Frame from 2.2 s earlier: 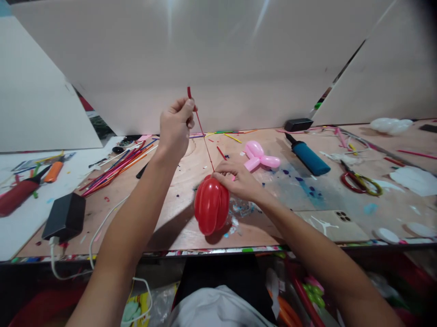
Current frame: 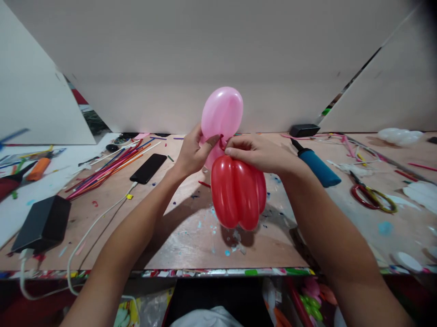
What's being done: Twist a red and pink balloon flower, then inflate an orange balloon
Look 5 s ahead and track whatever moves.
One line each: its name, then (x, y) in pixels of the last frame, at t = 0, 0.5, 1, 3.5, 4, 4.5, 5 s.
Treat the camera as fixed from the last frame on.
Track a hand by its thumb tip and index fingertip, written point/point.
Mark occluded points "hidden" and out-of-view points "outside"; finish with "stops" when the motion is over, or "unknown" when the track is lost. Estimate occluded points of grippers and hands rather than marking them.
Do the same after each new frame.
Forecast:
red looped balloon flower head: (238, 192) (243, 190) (245, 189) hidden (294, 67) (276, 69) (284, 60)
pink twisted balloon stem with leaves: (221, 122) (217, 124) (221, 139) hidden (208, 126) (223, 128) (223, 134)
left hand: (220, 135)/(218, 131) (217, 135)/(212, 130) (216, 151)/(219, 138) unknown
right hand: (225, 150)/(232, 161) (225, 149)/(228, 159) (228, 156)/(223, 159) (212, 164)/(220, 121) (253, 127)/(242, 118) (253, 114)/(257, 96) (255, 113)/(273, 88)

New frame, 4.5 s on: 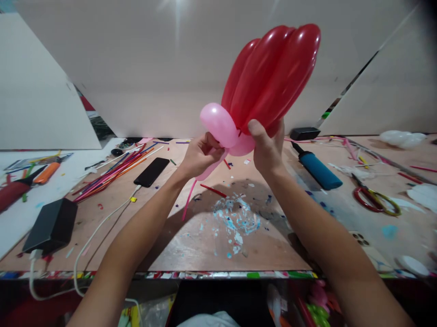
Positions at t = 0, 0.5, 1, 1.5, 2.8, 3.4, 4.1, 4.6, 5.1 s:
red looped balloon flower head: (270, 80) (278, 71) (249, 91) (203, 87) (247, 60) (252, 73) (199, 110) (208, 123) (202, 115)
pink twisted balloon stem with leaves: (223, 134) (222, 139) (227, 134) (217, 126) (228, 134) (229, 140) (231, 162) (245, 125) (237, 125)
left hand: (230, 150)/(215, 150) (221, 135)/(220, 139) (221, 143)/(211, 141) (214, 135)/(205, 139) (223, 138)/(223, 140) (220, 136)/(211, 140) unknown
right hand: (251, 120)/(254, 103) (252, 119)/(269, 96) (252, 109)/(226, 116) (242, 125)/(237, 111) (230, 128)/(220, 132) (236, 120)/(226, 147) (221, 150)/(230, 157) (223, 152)/(226, 153) (222, 138)/(217, 136)

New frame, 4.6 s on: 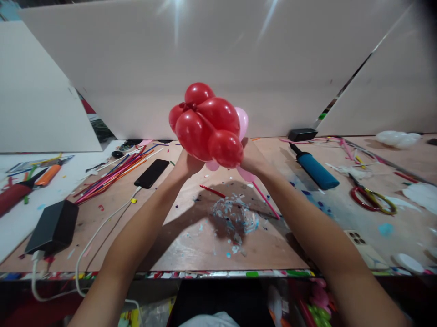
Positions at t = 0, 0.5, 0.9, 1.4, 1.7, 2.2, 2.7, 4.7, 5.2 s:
red looped balloon flower head: (206, 125) (201, 118) (176, 111) (234, 118) (250, 137) (228, 100) (201, 125) (224, 144) (225, 139)
pink twisted balloon stem with leaves: (242, 127) (234, 127) (224, 129) (231, 156) (205, 146) (210, 155) (218, 163) (207, 181) (204, 176)
right hand: (221, 154)/(223, 155) (220, 140)/(215, 138) (208, 146)/(215, 130) (237, 126)/(229, 135) unknown

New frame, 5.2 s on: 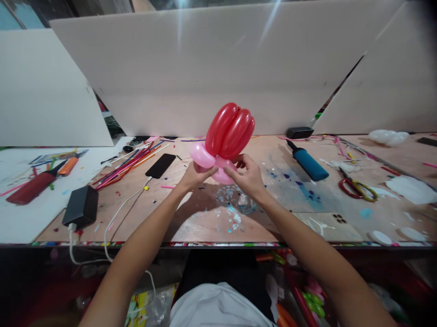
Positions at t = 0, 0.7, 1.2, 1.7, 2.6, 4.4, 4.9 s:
red looped balloon flower head: (229, 132) (239, 136) (253, 146) (223, 128) (227, 131) (207, 132) (227, 134)
pink twisted balloon stem with leaves: (211, 163) (218, 180) (221, 185) (219, 173) (207, 168) (218, 159) (224, 170)
left hand: (219, 168)/(217, 161) (210, 170)/(222, 170) (217, 177)/(224, 180) (219, 161)/(217, 156) (225, 177)/(219, 170) (217, 166)/(212, 169) (221, 162)/(222, 165)

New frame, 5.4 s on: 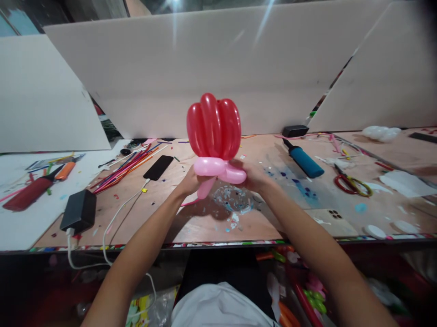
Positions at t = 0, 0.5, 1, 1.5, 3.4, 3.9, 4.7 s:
red looped balloon flower head: (214, 127) (209, 138) (209, 137) (238, 144) (210, 117) (203, 131) (190, 132)
pink twisted balloon stem with leaves: (216, 172) (216, 169) (204, 175) (209, 173) (240, 138) (227, 149) (216, 160)
left hand: (219, 174)/(216, 171) (221, 171)/(218, 157) (216, 169)/(215, 168) (230, 183)/(224, 179) (211, 182)/(209, 176) (219, 171)/(190, 140) (195, 154)/(183, 140)
right hand: (227, 160)/(220, 166) (220, 176)/(221, 163) (216, 177)/(219, 165) (234, 159)/(234, 145) (235, 158)/(241, 152) (227, 164)/(224, 163) (222, 173)/(216, 166)

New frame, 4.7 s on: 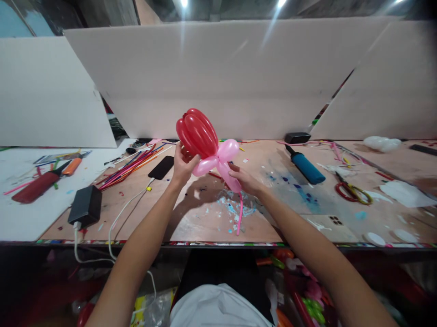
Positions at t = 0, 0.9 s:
red looped balloon flower head: (197, 134) (218, 129)
pink twisted balloon stem with leaves: (221, 162) (237, 157)
left hand: (202, 155)/(190, 141) (213, 165)/(204, 149)
right hand: (226, 174)/(220, 168) (231, 165)/(231, 164)

